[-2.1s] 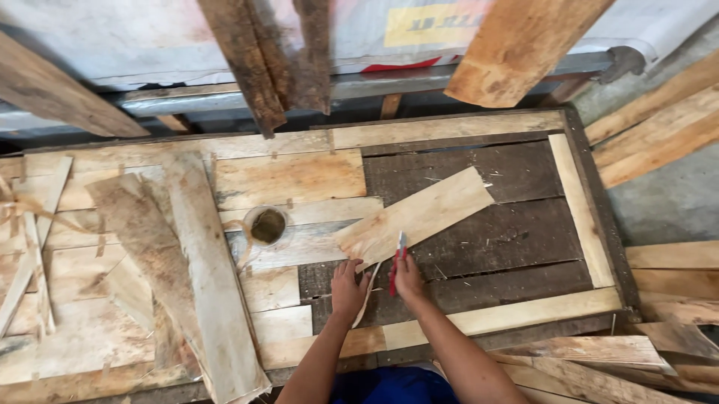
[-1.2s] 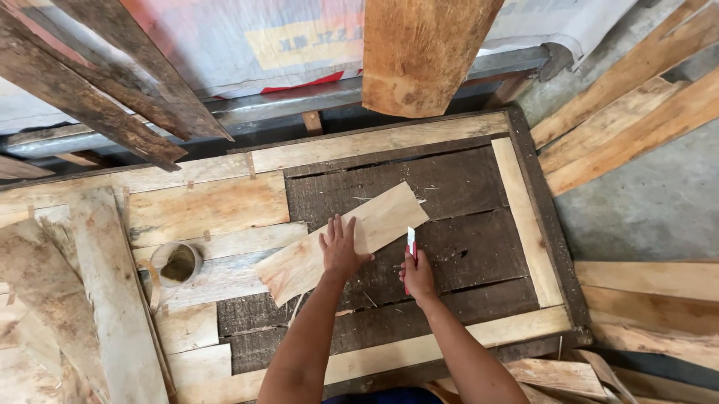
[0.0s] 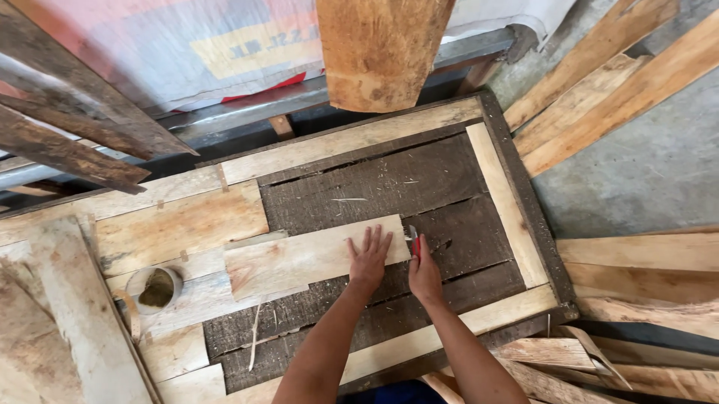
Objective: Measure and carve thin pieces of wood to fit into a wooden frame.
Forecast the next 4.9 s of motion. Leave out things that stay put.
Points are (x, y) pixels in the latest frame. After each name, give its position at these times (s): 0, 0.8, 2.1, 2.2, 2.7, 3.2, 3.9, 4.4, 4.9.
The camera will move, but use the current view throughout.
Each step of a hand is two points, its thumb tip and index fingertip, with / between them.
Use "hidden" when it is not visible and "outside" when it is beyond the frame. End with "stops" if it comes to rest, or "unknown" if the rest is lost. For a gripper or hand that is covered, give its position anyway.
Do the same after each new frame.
pale rectangular wood veneer sheet: (317, 257) (313, 256) (314, 256) (314, 255) (313, 255) (312, 276) stops
red utility knife: (416, 247) (407, 234) (405, 232) (404, 232) (408, 242) (414, 265) (402, 256) (403, 260) (407, 273)
left hand: (379, 257)/(389, 232) (386, 257)/(389, 232) (385, 257)/(389, 232) (385, 257)/(388, 231) (386, 256)/(388, 231) (382, 285)/(382, 248) (384, 281)/(386, 254) stops
right hand: (416, 254)/(427, 233) (406, 245)/(416, 220) (404, 241)/(411, 215) (403, 241)/(410, 215) (408, 257)/(413, 229) (413, 273)/(421, 249) (403, 268)/(410, 242) (404, 276)/(408, 248) (407, 290)/(410, 259)

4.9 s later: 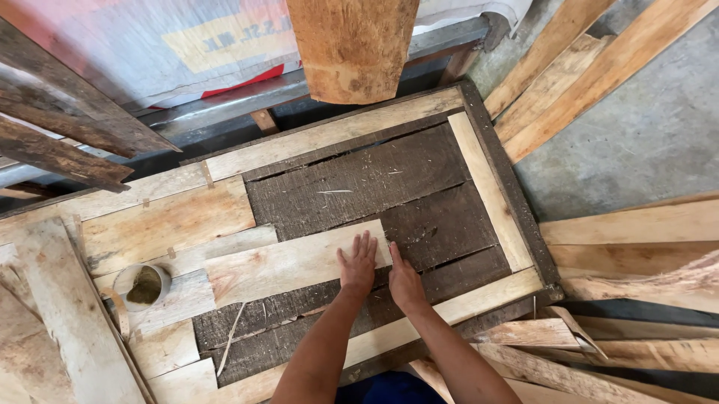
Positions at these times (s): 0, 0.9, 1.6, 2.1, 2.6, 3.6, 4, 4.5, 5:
red utility knife: (392, 254) (390, 243) (392, 254) (396, 262) (389, 239) (396, 255) (389, 243) (397, 264) (395, 255)
right hand: (394, 270)/(395, 240) (393, 257)/(392, 229) (393, 271)/(393, 241) (399, 282)/(399, 253) (389, 252)/(393, 225) (398, 266)/(401, 239) (391, 254)/(393, 227) (397, 284)/(399, 253) (397, 263)/(400, 237)

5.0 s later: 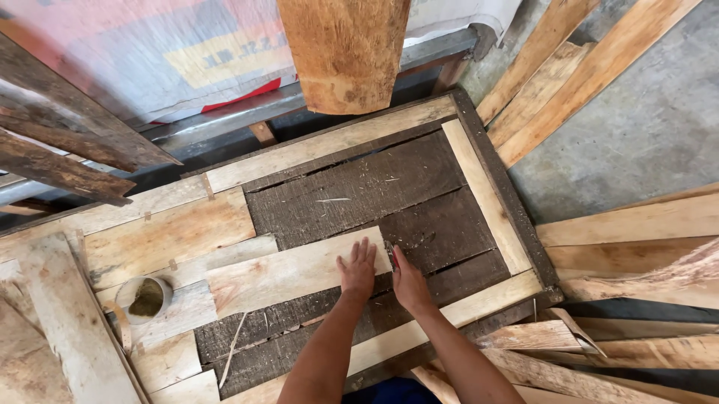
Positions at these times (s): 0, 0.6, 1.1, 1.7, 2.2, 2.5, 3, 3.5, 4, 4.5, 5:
red utility knife: (394, 260) (390, 258) (396, 272) (402, 276) (388, 253) (395, 269) (400, 273) (386, 243) (392, 260) (423, 286) (428, 257)
left hand: (373, 270)/(373, 244) (372, 270)/(373, 245) (373, 269)/(373, 244) (373, 270)/(372, 245) (374, 270)/(374, 245) (373, 270)/(373, 244) (373, 272)/(373, 245) (373, 271)/(374, 246) (374, 271)/(374, 245) (381, 280)/(372, 243) (363, 297)/(356, 240)
right hand: (396, 269)/(398, 243) (392, 276)/(392, 248) (394, 290)/(397, 260) (403, 289)/(407, 260) (390, 265)/(393, 237) (394, 288)/(397, 258) (401, 284)/(404, 255) (387, 253)/(389, 228) (393, 275)/(393, 246) (424, 297)/(431, 276) (423, 261)/(426, 245)

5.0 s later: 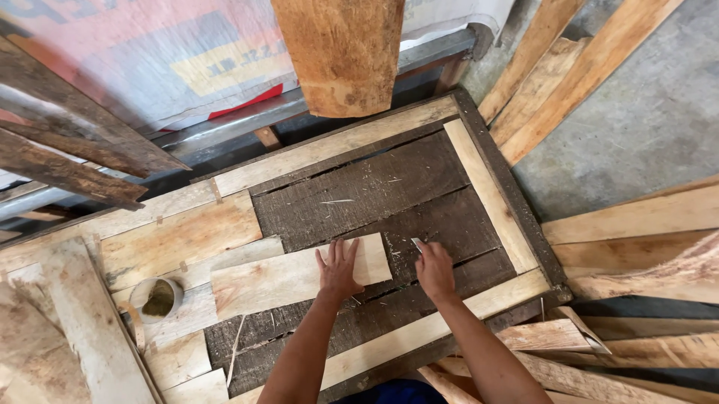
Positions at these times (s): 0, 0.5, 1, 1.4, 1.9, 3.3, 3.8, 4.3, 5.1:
red utility knife: (426, 254) (432, 262) (432, 262) (432, 262) (432, 262) (432, 262) (432, 262) (430, 254) (488, 228)
tiny wood splinter: (336, 201) (336, 201) (336, 201) (336, 201) (344, 195) (371, 294) (377, 300) hidden hidden
left hand: (363, 293)/(354, 238) (361, 303)/(348, 248) (356, 264)/(350, 245) (350, 244)/(347, 231) (343, 205)/(338, 185) (370, 301)/(368, 298) (367, 300)/(364, 300) (405, 278)/(404, 272) (444, 250)/(440, 224)
right hand: (421, 258)/(424, 242) (397, 271)/(391, 250) (391, 266)/(389, 247) (392, 279)/(389, 263) (391, 184)/(393, 165) (373, 295)/(376, 290) (399, 286)/(407, 278) (426, 262)/(435, 250) (486, 238)/(491, 217)

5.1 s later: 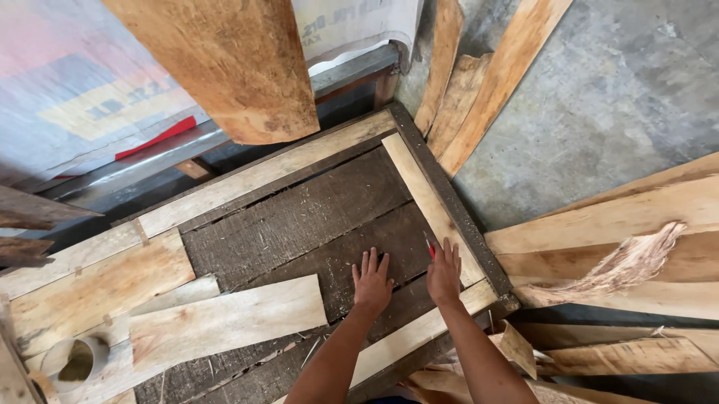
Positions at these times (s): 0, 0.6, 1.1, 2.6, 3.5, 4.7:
pale rectangular wood veneer sheet: (228, 321) (228, 321) (228, 321) (231, 320) (235, 318) (259, 313)
red utility knife: (433, 254) (431, 251) (431, 248) (329, 290) (336, 282) (354, 277)
left hand: (391, 280)/(385, 254) (395, 278)/(382, 252) (395, 279)/(382, 253) (260, 331)/(252, 317) (231, 358)/(221, 339) (257, 350)/(233, 295)
right hand: (433, 264)/(436, 241) (431, 260)/(438, 236) (430, 257)/(437, 233) (320, 292)/(328, 282) (329, 287)/(332, 284) (342, 273)/(345, 274)

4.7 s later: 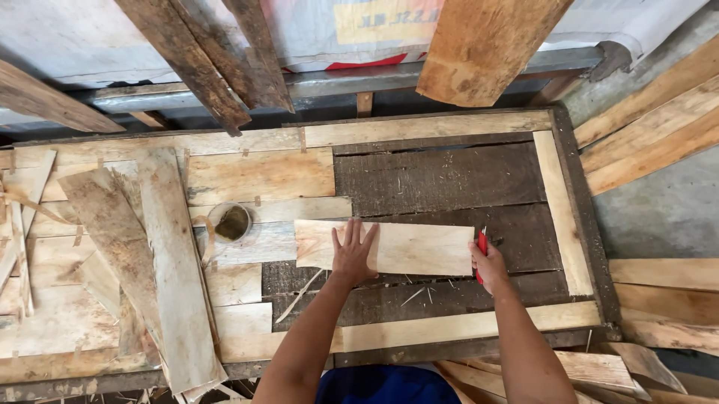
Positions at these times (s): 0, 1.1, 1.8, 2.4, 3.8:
pale rectangular wood veneer sheet: (384, 248) (429, 222) (429, 220) (425, 225) (369, 246)
red utility knife: (482, 250) (487, 252) (488, 251) (460, 247) (462, 263)
long thin wood offcut strip: (299, 296) (299, 296) (299, 296) (341, 270) (430, 182)
left hand: (376, 278)/(375, 223) (361, 247)/(356, 239) (378, 249)/(373, 247) (388, 242)/(390, 243) (399, 215)/(396, 215)
right hand: (469, 243)/(469, 245) (480, 240)/(476, 242) (475, 241)/(476, 248) (451, 242)/(453, 246) (461, 252)/(459, 256)

